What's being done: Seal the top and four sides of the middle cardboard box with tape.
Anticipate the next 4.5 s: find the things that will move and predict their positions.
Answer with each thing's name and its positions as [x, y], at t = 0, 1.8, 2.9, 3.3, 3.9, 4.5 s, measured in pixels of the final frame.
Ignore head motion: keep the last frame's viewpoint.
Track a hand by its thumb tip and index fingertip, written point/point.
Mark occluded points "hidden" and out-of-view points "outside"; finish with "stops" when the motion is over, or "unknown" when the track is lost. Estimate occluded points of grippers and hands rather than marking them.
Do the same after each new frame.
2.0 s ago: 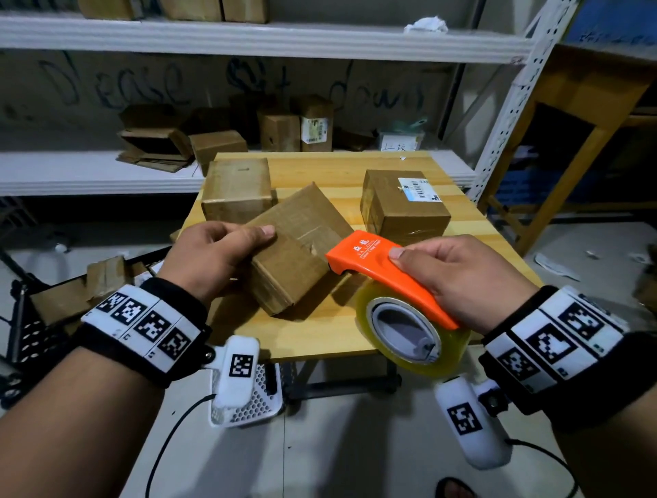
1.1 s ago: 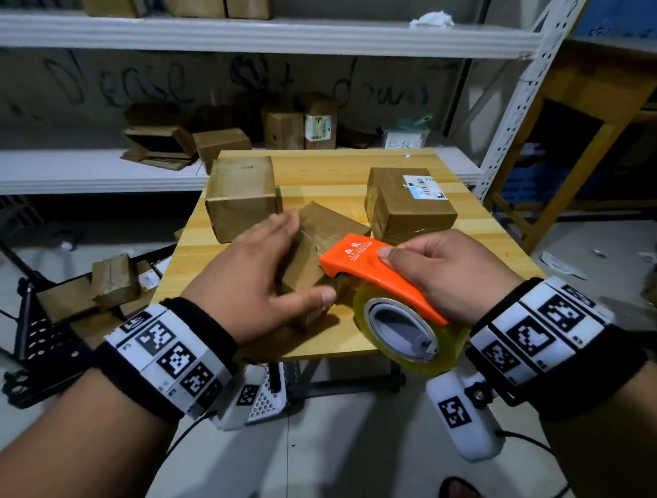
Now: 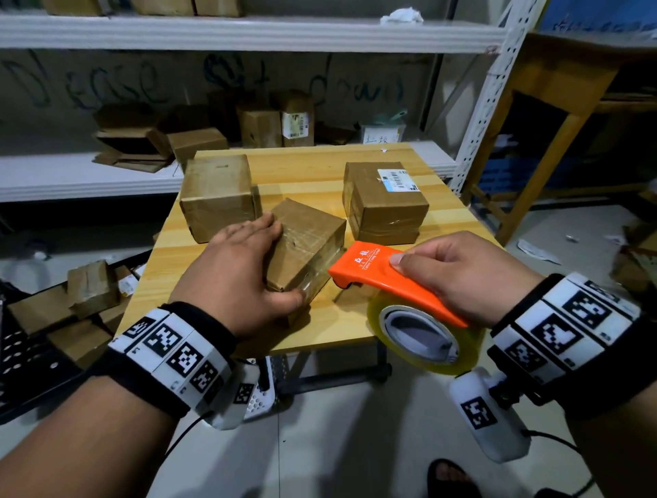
plain taped cardboard box: [304, 252] [303, 249] [300, 251] [297, 256] [288, 264] [299, 259]
orange tape dispenser with tape roll: [411, 306] [412, 250] [419, 257] stops
left hand: [305, 298]/[280, 217] [308, 293]/[280, 215] [307, 330]/[282, 215] [289, 304]/[285, 228] [254, 209]/[288, 225] [281, 215]/[281, 202]
right hand: [385, 252]/[394, 288] [389, 214]/[412, 212] unknown

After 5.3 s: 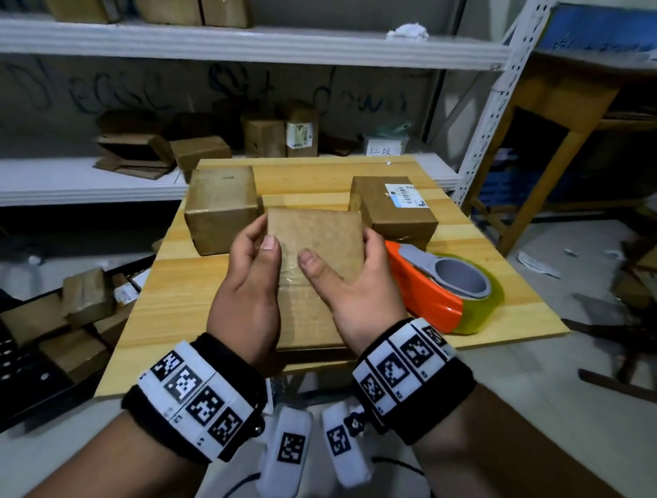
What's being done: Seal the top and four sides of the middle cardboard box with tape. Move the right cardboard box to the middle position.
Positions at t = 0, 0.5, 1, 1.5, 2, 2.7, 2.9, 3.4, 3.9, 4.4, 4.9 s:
plain taped cardboard box: [313, 279] [318, 273] [314, 268] [302, 273] [306, 278] [317, 264] [324, 258] [312, 255] [306, 224] [295, 206] [278, 200]
left hand: [269, 239]/[274, 219] [275, 238]/[267, 210] [257, 237]/[284, 229] [236, 207]/[280, 198] [266, 240]/[257, 206] [263, 250]/[263, 218] [277, 240]/[288, 235] [278, 255]/[279, 245] [233, 216]/[228, 198] [229, 225]/[241, 189] [228, 238]/[232, 200]
right hand: [298, 248]/[342, 219] [366, 231]/[343, 258] [373, 232]/[345, 271] [339, 224]/[321, 237] [348, 235]/[321, 267] [374, 226]/[363, 263] [375, 224]/[368, 245] [311, 277]/[340, 229] [320, 233]/[323, 203] [299, 206]/[310, 185] [277, 194]/[293, 179]

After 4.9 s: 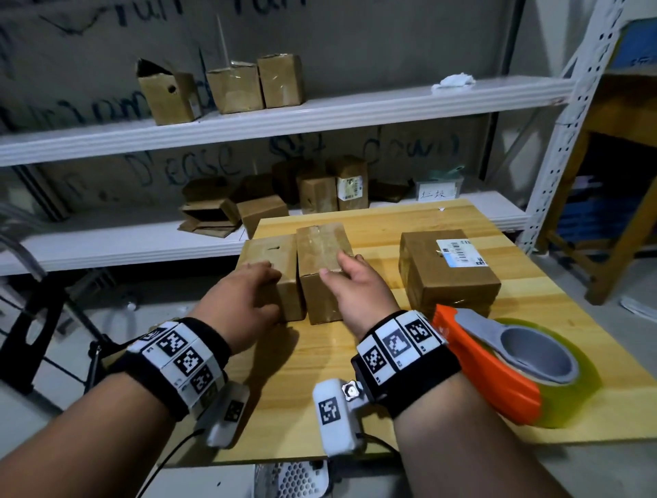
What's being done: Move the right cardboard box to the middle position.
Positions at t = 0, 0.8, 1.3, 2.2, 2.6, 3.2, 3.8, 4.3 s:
cardboard box with barcode label: [449, 272] [449, 272] [449, 272] [455, 264] [440, 248] [378, 314] [366, 383] [364, 384]
left hand: [278, 306]/[282, 268] [304, 281]/[301, 272] [396, 298]/[385, 282] [419, 272]/[426, 282] [393, 222]/[403, 243] [339, 343]/[325, 329] [319, 389]/[318, 361] [336, 409]/[314, 326]
right hand: [322, 263]/[339, 244] [379, 256]/[374, 248] [510, 252]/[500, 260] [540, 227]/[503, 272] [533, 228]/[501, 259] [460, 341]/[455, 333] [402, 349]/[419, 378] [360, 343]/[401, 307]

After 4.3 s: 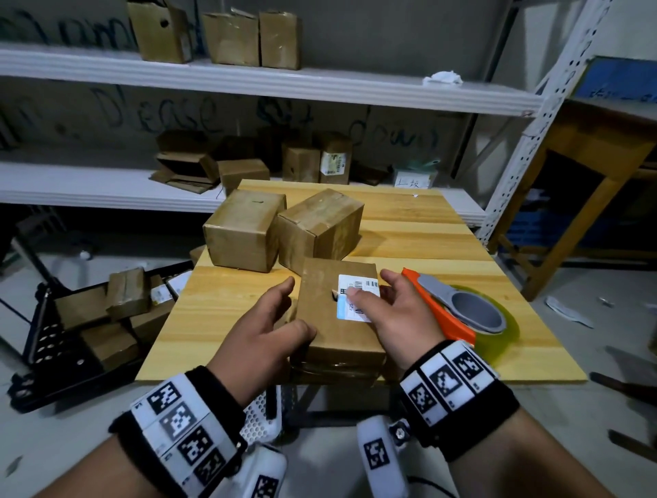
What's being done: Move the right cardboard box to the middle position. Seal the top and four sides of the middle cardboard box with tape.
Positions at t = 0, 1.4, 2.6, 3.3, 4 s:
orange tape dispenser with tape roll: [467, 314] [420, 311] [418, 277] [393, 289] [399, 293]
cardboard box with barcode label: [338, 318] [337, 308] [337, 341] stops
left hand: [316, 329]/[297, 270] [320, 314]/[319, 276] [308, 236]/[317, 236] [332, 265]/[339, 273] [336, 267]/[345, 278]
right hand: [339, 282]/[374, 265] [406, 249]/[400, 255] [428, 250]/[421, 250] [399, 270]/[396, 257] [404, 273]/[400, 258]

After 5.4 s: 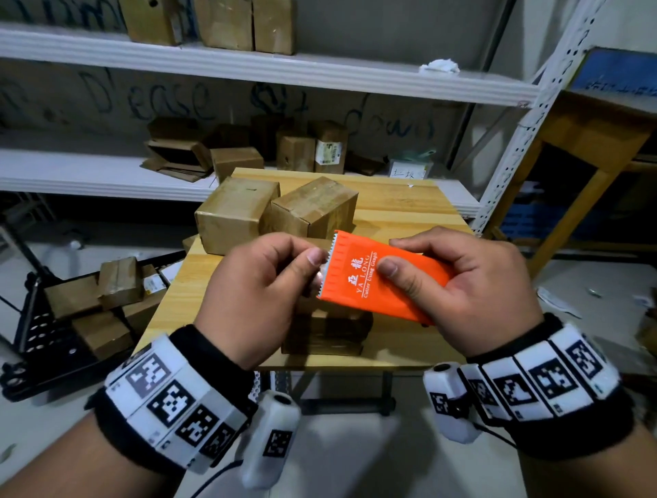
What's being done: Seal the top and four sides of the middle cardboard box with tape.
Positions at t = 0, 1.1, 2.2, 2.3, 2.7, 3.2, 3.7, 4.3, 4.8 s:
orange tape dispenser with tape roll: [386, 278] [395, 281] [422, 282] [431, 280] [435, 281] [446, 286] [456, 286] [465, 269] [436, 292]
left hand: [315, 252]/[324, 270] [309, 252]/[312, 267] [286, 247]/[281, 264] [275, 243]/[271, 258] [274, 243]/[270, 258] [268, 241]/[265, 256] [298, 245]/[293, 260] [345, 266]/[326, 278] [306, 257]/[296, 265]
right hand: [391, 258]/[388, 244] [391, 274]/[391, 248] [417, 275]/[417, 254] [421, 272]/[426, 254] [429, 277]/[431, 256] [440, 282]/[443, 260] [445, 274]/[457, 263] [461, 250]/[490, 264] [424, 287]/[453, 278]

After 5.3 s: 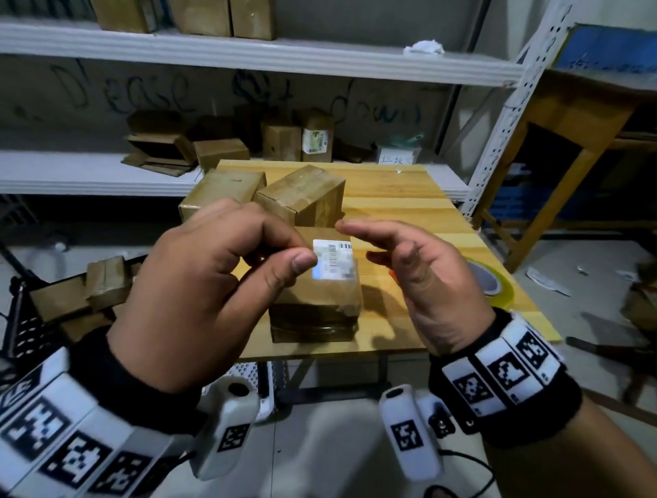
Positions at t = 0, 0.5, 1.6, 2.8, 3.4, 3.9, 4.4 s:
left hand: [306, 255]/[301, 260] [262, 219]/[256, 231] [263, 235]/[245, 219] [270, 254]/[263, 259] [274, 249]/[276, 269] [254, 247]/[261, 246] [275, 228]/[306, 250]
right hand: [404, 238]/[349, 230] [384, 257]/[386, 264] [352, 242]/[362, 259] [352, 249]/[337, 264] [357, 246]/[353, 268] [374, 236]/[366, 250] [369, 221]/[336, 229]

